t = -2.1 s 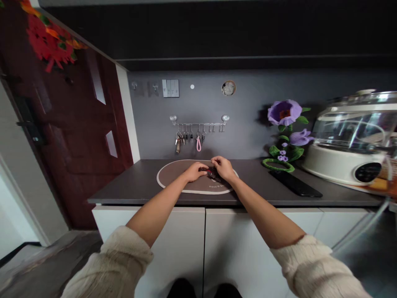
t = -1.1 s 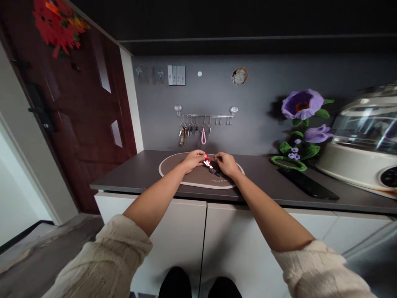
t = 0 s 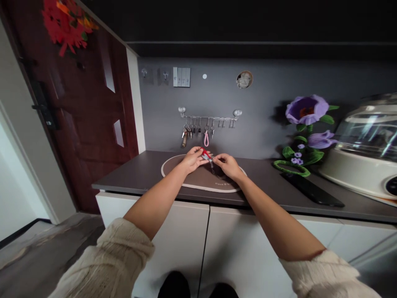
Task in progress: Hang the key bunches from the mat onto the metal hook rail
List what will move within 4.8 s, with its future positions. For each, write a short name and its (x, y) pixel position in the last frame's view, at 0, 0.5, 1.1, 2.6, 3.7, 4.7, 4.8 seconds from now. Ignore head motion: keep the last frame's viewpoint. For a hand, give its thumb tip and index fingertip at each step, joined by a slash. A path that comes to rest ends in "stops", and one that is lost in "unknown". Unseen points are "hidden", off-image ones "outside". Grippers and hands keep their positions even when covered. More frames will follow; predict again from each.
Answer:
key bunch with red strap: (207, 156) (211, 159) (214, 154) (218, 134) stops
left hand: (204, 149)/(202, 149) (211, 154)/(208, 154) (213, 155)/(212, 154) (211, 156)/(210, 161) (212, 159)/(211, 161) (216, 165)/(216, 163) (216, 165)/(217, 163)
right hand: (214, 159)/(214, 161) (218, 152)/(218, 156) (219, 142)/(218, 146) (222, 124)/(222, 126) (222, 132)/(222, 131) (228, 153)/(227, 151) (228, 156)/(228, 154)

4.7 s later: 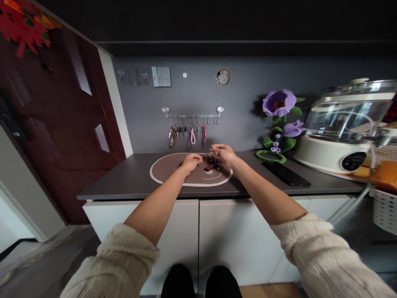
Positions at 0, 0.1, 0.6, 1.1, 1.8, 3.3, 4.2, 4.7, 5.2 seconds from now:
key bunch with brown leather fob: (211, 164) (211, 164) (210, 162) (211, 161) (210, 163) (209, 160) (211, 157) (214, 140) (212, 133)
left hand: (203, 161)/(203, 159) (204, 161)/(204, 159) (205, 161)/(208, 160) (208, 160)/(211, 160) (206, 157)/(208, 157) (210, 145)/(209, 145) (207, 144)/(208, 146) (204, 147)/(204, 150) (203, 148)/(205, 152)
right hand: (213, 148)/(212, 147) (214, 151)/(213, 150) (214, 157)/(214, 156) (214, 158)/(215, 158) (213, 156)/(214, 157) (212, 150)/(211, 151) (216, 145)/(217, 148) (217, 129)/(218, 132) (215, 122)/(214, 123)

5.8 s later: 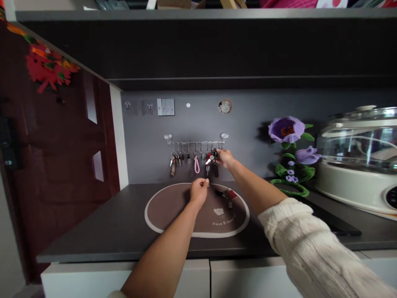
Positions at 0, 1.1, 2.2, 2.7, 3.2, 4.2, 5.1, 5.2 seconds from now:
bunch of black-headed keys: (225, 195) (225, 195) (221, 196) (217, 193) (214, 192) (214, 184) (218, 174) (218, 170)
left hand: (208, 179)/(209, 184) (208, 181)/(210, 184) (210, 190)/(212, 190) (209, 189)/(212, 188) (211, 182)/(213, 183) (212, 180)/(211, 180) (210, 183)/(211, 187) (209, 184)/(211, 187)
right hand: (216, 150)/(215, 151) (219, 158)/(218, 157) (220, 192)/(219, 192) (219, 187)/(218, 188) (217, 182)/(215, 183) (216, 181)/(217, 182) (221, 168)/(223, 170) (221, 164)/(223, 165)

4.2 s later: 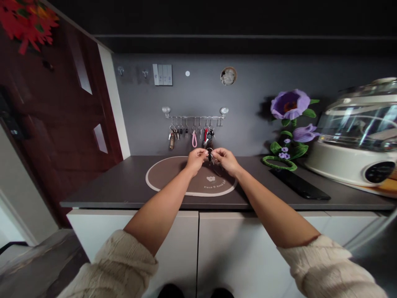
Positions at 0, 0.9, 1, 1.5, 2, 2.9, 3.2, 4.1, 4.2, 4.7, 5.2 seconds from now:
bunch of black-headed keys: (210, 156) (214, 147) (215, 144) (218, 132) stops
keys with red tag: (226, 166) (226, 166) (226, 166) (226, 166) (226, 166) (226, 166) (225, 166) (223, 166) (223, 166) (221, 163) (224, 156)
left hand: (208, 152)/(208, 152) (207, 156)/(208, 159) (206, 156)/(207, 159) (205, 156)/(206, 159) (205, 156)/(206, 159) (206, 157)/(208, 158) (208, 159)/(209, 160) stops
right hand: (212, 153)/(213, 154) (218, 142)/(219, 144) (218, 137)/(220, 139) (221, 128)/(221, 127) (220, 126)/(220, 127) unknown

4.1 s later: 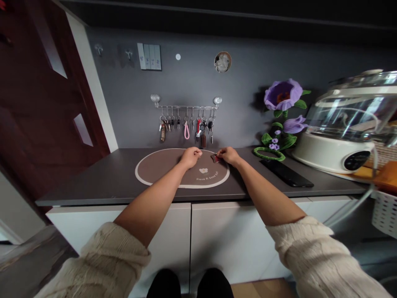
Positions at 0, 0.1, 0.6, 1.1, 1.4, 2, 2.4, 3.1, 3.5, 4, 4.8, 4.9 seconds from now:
keys with red tag: (216, 157) (216, 157) (214, 155) (217, 147) (220, 146) (222, 121) (220, 119) (217, 121) stops
left hand: (201, 154)/(202, 154) (201, 153)/(202, 154) (201, 152)/(201, 153) (201, 151)/(202, 153) (203, 151)/(203, 153) (201, 152)/(202, 155) (201, 152)/(202, 154) (200, 151)/(201, 153) (201, 150)/(200, 148) (180, 160)/(166, 129) (170, 149)/(155, 129) (167, 136)/(152, 123)
right hand: (217, 156)/(217, 158) (217, 156)/(216, 157) (215, 149)/(215, 149) (216, 143)/(217, 144) (220, 141)/(220, 140) (222, 119)/(222, 117) (219, 115)/(218, 114) unknown

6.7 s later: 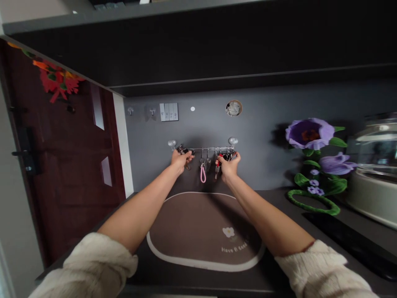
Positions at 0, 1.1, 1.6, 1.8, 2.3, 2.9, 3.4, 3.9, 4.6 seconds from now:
key bunch with red strap: (218, 165) (220, 210) stops
key bunch with brown leather fob: (225, 158) (227, 220) stops
bunch of black-headed keys: (230, 156) (234, 211) (234, 211) (234, 211) hidden hidden hidden hidden hidden
keys with red tag: (234, 156) (235, 209) stops
key with pink loop strap: (203, 172) (203, 172) (206, 166) (205, 159) (204, 197) (210, 219) (210, 219) (210, 219) hidden
key bunch with bronze fob: (182, 152) (171, 220) (171, 218) (171, 218) (169, 219) stops
small black-headed key: (187, 154) (184, 208) (184, 208) (184, 208) (184, 208) hidden hidden hidden hidden
small black-headed key: (191, 155) (188, 209) (188, 209) (188, 209) (188, 209) (188, 209) (188, 209) (188, 209) hidden
left hand: (193, 151)/(188, 151) (182, 202)/(177, 202) (175, 199)/(174, 203) (176, 200)/(176, 202) (174, 198)/(172, 204) (165, 175)/(161, 198) (162, 181)/(160, 204) (169, 188)/(169, 190) (173, 203)/(173, 206)
right hand: (219, 156)/(234, 151) (217, 201)/(226, 196) (206, 166)/(208, 166) (208, 159)/(207, 163) (199, 189)/(202, 195) (217, 170)/(222, 195) (225, 177)/(224, 202) (187, 187)/(186, 186) (183, 199)/(182, 200)

